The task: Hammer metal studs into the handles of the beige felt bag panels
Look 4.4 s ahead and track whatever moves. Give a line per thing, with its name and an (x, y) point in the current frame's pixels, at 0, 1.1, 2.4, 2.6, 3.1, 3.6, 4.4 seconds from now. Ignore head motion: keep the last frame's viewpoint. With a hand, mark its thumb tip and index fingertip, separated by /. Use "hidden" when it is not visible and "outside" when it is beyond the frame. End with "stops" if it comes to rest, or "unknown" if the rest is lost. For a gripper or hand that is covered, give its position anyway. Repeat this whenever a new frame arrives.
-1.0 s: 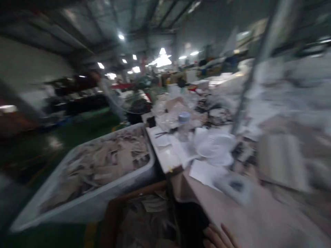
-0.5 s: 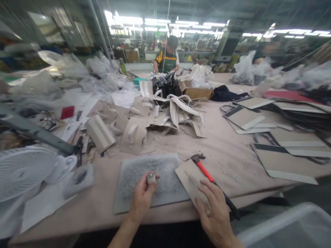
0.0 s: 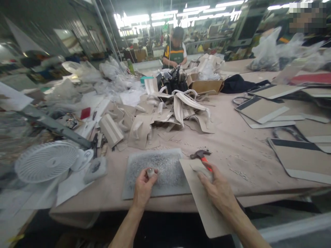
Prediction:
claw hammer with red and black handle: (208, 167) (213, 170) (239, 141) (203, 170) (219, 172) stops
metal stud punch tool: (151, 173) (175, 158) (180, 162) (179, 162) (179, 161) (159, 145) (177, 159)
beige felt panel with handle: (207, 197) (185, 192) (185, 192) (185, 192) (184, 191) (183, 187) (184, 192)
left hand: (156, 174)/(154, 170) (180, 159)/(178, 156) (181, 166)/(183, 163) (181, 166)/(184, 162) (183, 167)/(183, 163) (165, 146)/(162, 144) (180, 163)/(180, 160)
right hand: (201, 172)/(202, 163) (213, 169)/(215, 164) (225, 156)/(226, 162) (206, 178)/(209, 180) (196, 187)/(184, 179) (182, 177)/(185, 168) (220, 175)/(223, 175)

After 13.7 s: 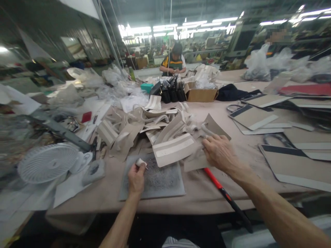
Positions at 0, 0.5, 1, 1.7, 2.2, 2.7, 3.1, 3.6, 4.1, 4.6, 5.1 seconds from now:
claw hammer with red and black handle: (220, 188) (220, 188) (220, 188) (212, 182) (199, 168) (198, 172) (198, 175) (208, 176) stops
metal stud punch tool: (141, 163) (156, 166) (165, 167) (165, 169) (168, 172) (170, 173) (169, 174) (166, 169) (154, 157) (164, 168) (157, 167)
beige felt panel with handle: (199, 156) (181, 203) (174, 200) (175, 201) (175, 201) (175, 201) (175, 201) (176, 201) (178, 207) (190, 199) (160, 214)
left hand: (146, 163)/(146, 164) (162, 167)/(161, 164) (168, 169)/(168, 168) (169, 171)/(170, 170) (169, 175)/(172, 173) (170, 176)/(173, 174) (170, 176)/(172, 174) (168, 172)/(169, 171) (159, 159)/(157, 159) (167, 171)/(167, 169) (163, 168)/(161, 165)
right hand: (206, 147)/(206, 148) (184, 192)/(181, 181) (167, 193)/(171, 183) (210, 181)/(213, 184) (195, 172)/(196, 180) unknown

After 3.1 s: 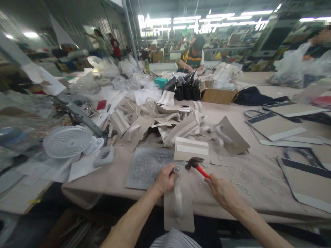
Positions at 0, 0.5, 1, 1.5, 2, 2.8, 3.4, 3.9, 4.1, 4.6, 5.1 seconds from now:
claw hammer with red and black handle: (208, 177) (221, 182) stops
metal stud punch tool: (176, 170) (174, 165) (165, 152) (173, 164) (167, 162) (184, 186) (179, 186) (177, 181) stops
beige felt panel with handle: (179, 198) (180, 198) (182, 204) (195, 199) (163, 207) (205, 195) (201, 197) (199, 197) (198, 198) (197, 198) (198, 204)
left hand: (177, 173)/(180, 171) (176, 169)/(176, 168) (170, 155)/(168, 154) (176, 167)/(175, 165) (172, 164)/(170, 161) (181, 194)/(185, 190) (176, 191)/(180, 187) (178, 186)/(180, 184) (178, 188)/(180, 186) (177, 188)/(181, 185) (175, 186)/(179, 183)
right hand: (208, 178)/(211, 182) (176, 191)/(172, 187) (186, 188)/(188, 184) (196, 184)/(200, 179) (169, 203)/(164, 197) (218, 182)/(215, 180) (212, 181)/(209, 179) (209, 181)/(206, 178) (207, 181)/(205, 179) (206, 181)/(204, 178) (205, 186)/(202, 182)

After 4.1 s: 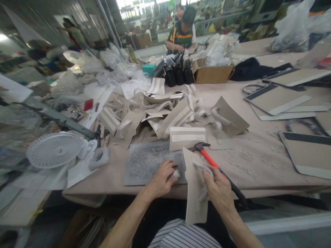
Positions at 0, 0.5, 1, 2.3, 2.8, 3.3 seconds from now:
metal stud punch tool: (176, 174) (176, 175) (174, 174) (164, 163) (168, 155) (175, 152)
beige felt panel with handle: (197, 186) (196, 186) (197, 192) (194, 193) (181, 187) (180, 184)
left hand: (175, 179)/(178, 177) (175, 179)/(179, 176) (173, 177)/(177, 174) (166, 166)/(167, 162) (173, 159)/(167, 150) (179, 157)/(175, 148)
right hand: (204, 169)/(202, 166) (203, 170)/(201, 165) (202, 175)/(200, 170) (194, 177)/(194, 171) (182, 177)/(182, 169) (179, 176)/(180, 170)

